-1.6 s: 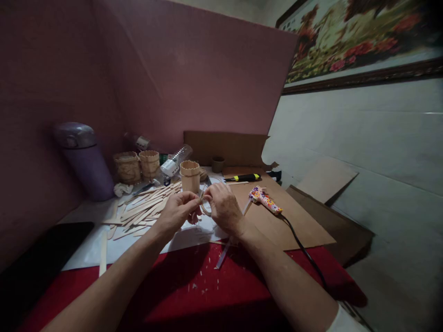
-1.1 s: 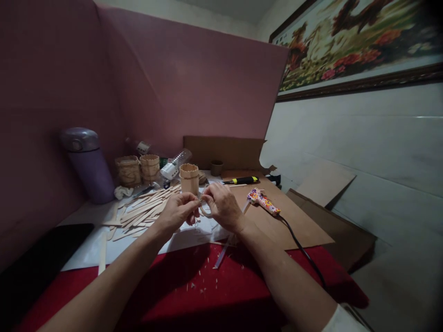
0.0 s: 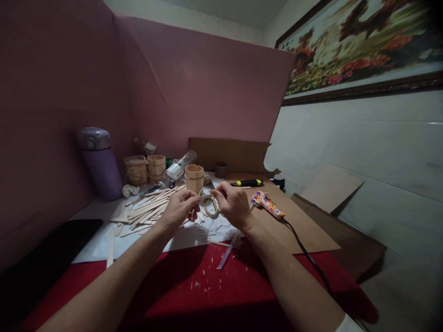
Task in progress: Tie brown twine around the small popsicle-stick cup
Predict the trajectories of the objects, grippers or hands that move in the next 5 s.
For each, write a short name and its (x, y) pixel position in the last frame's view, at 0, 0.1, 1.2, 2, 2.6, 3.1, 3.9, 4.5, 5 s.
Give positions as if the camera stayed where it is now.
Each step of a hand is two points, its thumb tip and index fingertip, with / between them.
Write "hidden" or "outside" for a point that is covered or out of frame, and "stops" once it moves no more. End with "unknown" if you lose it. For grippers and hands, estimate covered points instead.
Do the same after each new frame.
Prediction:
left hand: (203, 198)/(199, 205) (203, 198)/(199, 204) (202, 197)/(200, 202) (206, 199)/(203, 203) (208, 198)/(205, 205) (206, 199)/(203, 206) (203, 195)/(200, 202) (209, 200)/(206, 208) (209, 201)/(208, 205)
right hand: (213, 191)/(215, 195) (212, 191)/(215, 196) (209, 200)/(207, 194) (211, 197)/(208, 196) (212, 197)/(209, 195) (210, 198)/(207, 196) (213, 202)/(206, 205) (212, 193)/(210, 197) (210, 196)/(208, 199)

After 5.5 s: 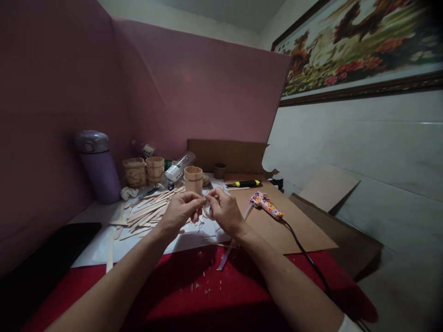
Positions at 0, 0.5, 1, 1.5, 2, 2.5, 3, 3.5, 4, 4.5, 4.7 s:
piece of brown twine: (206, 199) (202, 197) (199, 194) (206, 197) (206, 198) stops
left hand: (208, 199)/(202, 207) (201, 196)/(198, 205) (193, 192)/(192, 196) (202, 195)/(198, 203) (209, 199)/(203, 208) (208, 201)/(203, 207) stops
right hand: (208, 196)/(206, 201) (209, 197)/(208, 199) (218, 191)/(217, 195) (221, 184)/(218, 189) (209, 196)/(209, 202) (209, 200)/(207, 203) (204, 204)/(207, 201) (209, 199)/(207, 203) (209, 200)/(204, 193) (210, 202)/(208, 203) (210, 204)/(204, 197)

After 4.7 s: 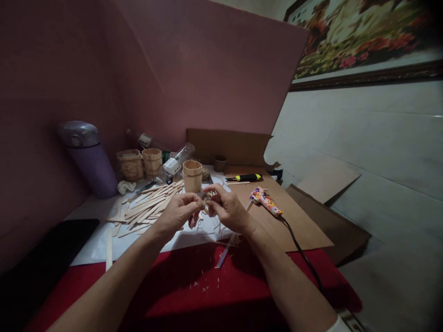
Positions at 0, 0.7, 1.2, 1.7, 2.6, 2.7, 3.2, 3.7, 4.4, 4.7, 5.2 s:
left hand: (205, 203)/(201, 210) (203, 204)/(200, 210) (202, 204)/(199, 210) (201, 202)/(198, 208) (203, 199)/(201, 205) (203, 198)/(201, 204) (201, 192)/(203, 203) (204, 199)/(201, 206) (199, 205)/(201, 210) (199, 204)/(201, 207) (199, 194)/(200, 198)
right hand: (209, 203)/(203, 197) (210, 203)/(207, 201) (211, 205)/(206, 205) (207, 202)/(205, 205) (214, 204)/(203, 202) (214, 204)/(203, 201) (214, 206)/(201, 202) (214, 206)/(201, 203) (210, 192)/(204, 194) (202, 200)/(205, 213) (200, 195)/(199, 208)

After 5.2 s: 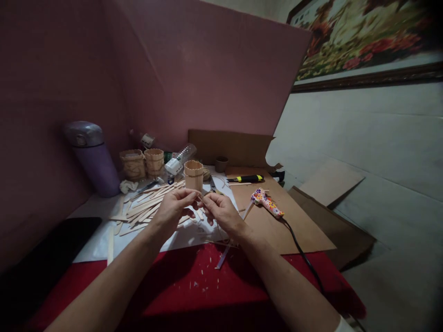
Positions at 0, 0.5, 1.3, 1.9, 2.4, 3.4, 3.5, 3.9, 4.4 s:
left hand: (200, 194)/(201, 198) (201, 196)/(201, 198) (204, 196)/(203, 199) (207, 201)/(207, 201) (207, 199)/(207, 201) (204, 197)/(205, 200) (204, 198)/(205, 200) (200, 196)/(200, 201) (199, 195)/(197, 199)
right hand: (201, 195)/(200, 207) (201, 197)/(200, 211) (204, 202)/(200, 210) (206, 203)/(204, 209) (206, 202)/(206, 210) (207, 202)/(209, 204) (207, 199)/(209, 202) (205, 198)/(204, 202) (204, 202)/(201, 206)

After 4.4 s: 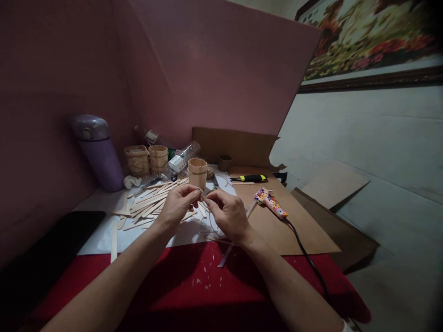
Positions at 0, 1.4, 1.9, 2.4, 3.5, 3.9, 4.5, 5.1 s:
piece of brown twine: (204, 200) (189, 193) (205, 199) (207, 198) (216, 198) (212, 199) (208, 203) (210, 188)
left hand: (203, 192)/(201, 196) (195, 183)/(191, 189) (210, 193)/(206, 197) (208, 196)/(208, 197) (214, 208)/(220, 205) (214, 199)/(209, 204) (208, 195)/(205, 197) (189, 181)/(185, 188)
right hand: (208, 199)/(205, 203) (227, 198)/(215, 186) (203, 197)/(206, 205) (207, 197)/(206, 206) (220, 190)/(219, 196) (216, 189)/(216, 195) (214, 190)/(215, 198) (231, 181)/(231, 185)

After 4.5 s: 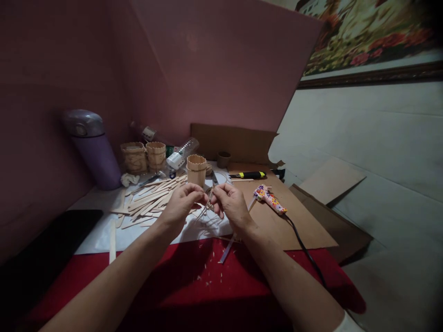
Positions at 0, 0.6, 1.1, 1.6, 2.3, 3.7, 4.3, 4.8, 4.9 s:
piece of brown twine: (208, 200) (209, 185) (210, 193) (209, 194) (207, 196) (208, 197) (205, 198) stops
left hand: (207, 193)/(204, 195) (188, 178)/(184, 185) (217, 196)/(214, 197) (212, 193)/(211, 195) (210, 192)/(206, 197) (210, 192)/(209, 195) (208, 191)/(202, 199) stops
right hand: (213, 187)/(214, 195) (231, 178)/(231, 182) (210, 190)/(212, 199) (209, 191)/(211, 201) (207, 197)/(208, 202) (209, 195)/(213, 201) (208, 195)/(206, 202) stops

